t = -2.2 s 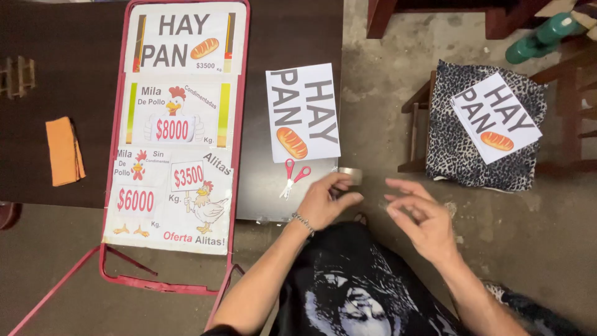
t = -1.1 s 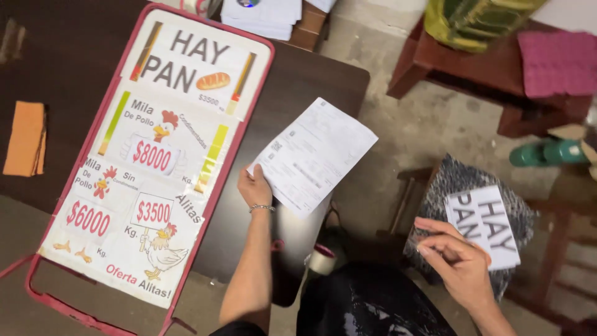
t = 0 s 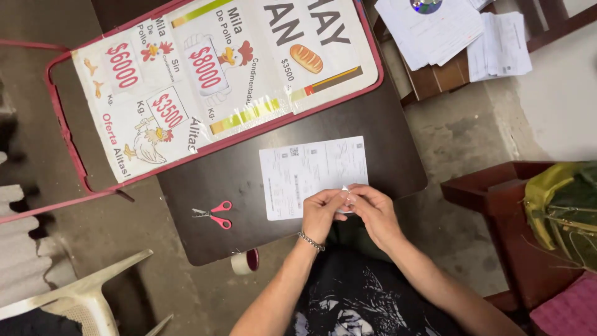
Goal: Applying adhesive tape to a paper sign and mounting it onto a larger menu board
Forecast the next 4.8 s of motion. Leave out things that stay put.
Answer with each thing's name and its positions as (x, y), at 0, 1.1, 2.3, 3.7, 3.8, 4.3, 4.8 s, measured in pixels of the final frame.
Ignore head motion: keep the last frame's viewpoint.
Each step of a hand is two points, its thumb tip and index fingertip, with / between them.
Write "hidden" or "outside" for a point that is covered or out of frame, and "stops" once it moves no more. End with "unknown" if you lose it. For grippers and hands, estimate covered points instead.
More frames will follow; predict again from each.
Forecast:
clear tape piece: (346, 196) (354, 145) (353, 140) hidden hidden hidden hidden
left hand: (347, 194)/(347, 193) (355, 146)/(358, 147) (349, 142)/(343, 142) (343, 158)/(350, 149) (341, 159)/(346, 149) (338, 160)/(352, 148) (338, 160)/(347, 152)
right hand: (350, 195)/(348, 194) (358, 174)/(367, 145) (359, 172)/(362, 141) (365, 165)/(363, 137) (366, 164)/(365, 136) (369, 166)/(358, 139) (370, 164)/(359, 138)

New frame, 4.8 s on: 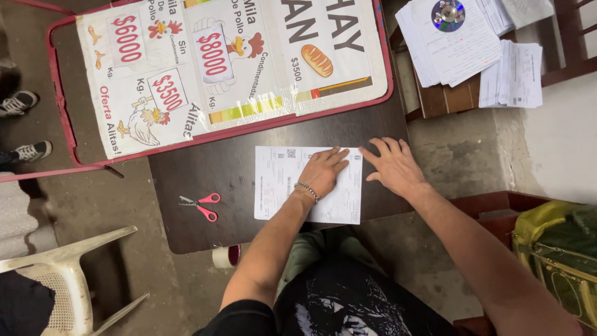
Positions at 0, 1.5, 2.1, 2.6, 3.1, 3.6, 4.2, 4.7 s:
clear tape piece: hidden (158, 186) (143, 191) (104, 238) (111, 253) (139, 237) (128, 250) (119, 244)
left hand: (338, 170)/(348, 163) (150, 183)/(155, 180) (141, 190)/(137, 196) (95, 230)/(101, 231) (114, 242)/(121, 243) (126, 236)/(134, 236) (124, 249)/(120, 238) (130, 237)/(129, 235)
right hand: (369, 179)/(362, 151) (217, 295)/(220, 283) (213, 293)/(219, 279) (115, 252)/(114, 238) (106, 274)/(98, 266) (135, 258)/(135, 264) (121, 267)/(122, 255) (102, 263)/(102, 261)

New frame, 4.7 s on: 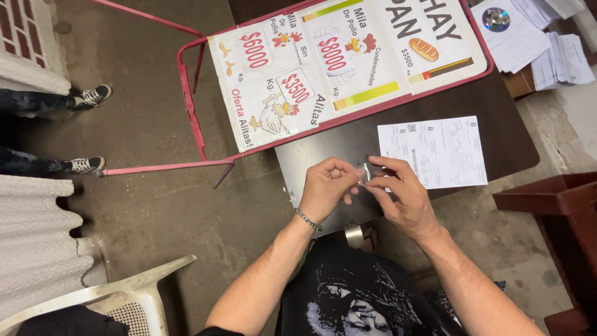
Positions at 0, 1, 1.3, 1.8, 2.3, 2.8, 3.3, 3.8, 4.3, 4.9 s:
clear tape piece: (366, 174) (376, 180) (383, 177) (390, 176) (398, 177) (405, 180) (414, 184) (424, 188) (463, 197) (489, 197)
left hand: (361, 174)/(354, 174) (366, 174)/(367, 176) (370, 169)/(364, 179) (391, 178)/(382, 158) (397, 180)/(393, 156) (405, 181)/(397, 158) (422, 204)/(395, 160) (420, 192)/(410, 169) (452, 200)/(433, 173) (474, 201)/(467, 175)
right hand: (367, 184)/(367, 182) (377, 191)/(381, 189) (393, 183)/(396, 184) (391, 188)/(394, 187) (402, 189)/(404, 189) (406, 189)/(408, 188) (419, 184)/(417, 190) (432, 177)/(430, 185) (544, 165)/(535, 170) (498, 191)/(495, 192)

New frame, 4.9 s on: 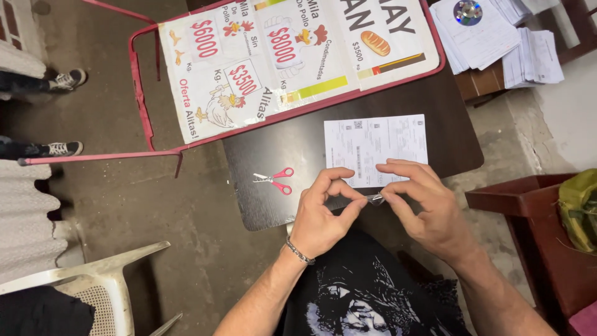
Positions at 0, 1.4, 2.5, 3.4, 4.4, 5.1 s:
clear tape piece: (375, 199) (421, 108) (406, 107) (449, 122) (462, 121) (451, 115)
left hand: (362, 202)/(355, 176) (418, 119)/(396, 97) (400, 111)/(376, 95) (429, 118)/(439, 125) (464, 122)/(466, 106) (440, 122)/(443, 120)
right hand: (384, 193)/(382, 195) (485, 42)/(471, 45) (419, 109)/(402, 99) (474, 109)/(461, 127) (469, 119)/(426, 94) (478, 84)/(426, 89)

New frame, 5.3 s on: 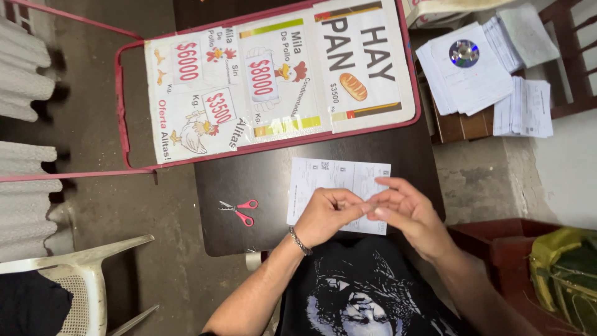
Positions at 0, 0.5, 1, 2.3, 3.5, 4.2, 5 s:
HAY PAN paper sign: (340, 196) (340, 196) (340, 196) (331, 179) stops
clear tape piece: (372, 207) (382, 206) (376, 167) (374, 207) (374, 208) (379, 207) (379, 207)
left hand: (366, 210)/(367, 209) (377, 202)/(379, 205) (375, 167)/(374, 165) (373, 207)/(375, 206) (377, 208)/(368, 209) (373, 220)/(378, 209) (373, 223)/(376, 211)
right hand: (380, 214)/(375, 180) (396, 211)/(402, 201) (387, 202)/(396, 179) (390, 221)/(391, 198) (384, 231)/(380, 204) (386, 233)/(381, 205) (389, 234)/(381, 209)

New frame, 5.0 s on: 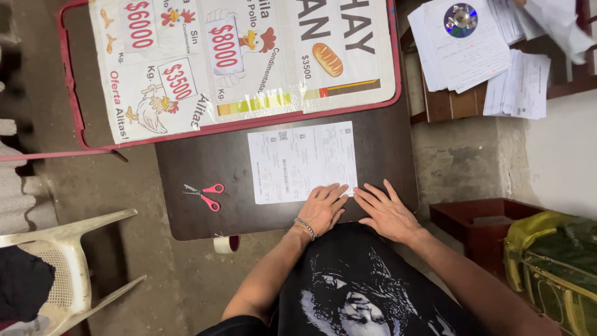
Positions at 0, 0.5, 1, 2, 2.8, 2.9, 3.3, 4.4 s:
clear tape piece: hidden hidden hidden (169, 216) (139, 246) (145, 251) (158, 263) (253, 240)
left hand: (344, 210)/(348, 197) (340, 200)/(340, 195) (219, 259)/(222, 259) (164, 212)/(168, 214) (134, 242)/(139, 240) (137, 245)/(144, 242) (160, 248)/(168, 245) (247, 226)/(254, 223)
right hand: (359, 221)/(353, 196) (363, 206)/(362, 192) (341, 203)/(337, 190) (221, 287)/(228, 275) (160, 268)/(157, 253) (145, 272)/(134, 260) (152, 277)/(147, 272) (255, 249)/(250, 247)

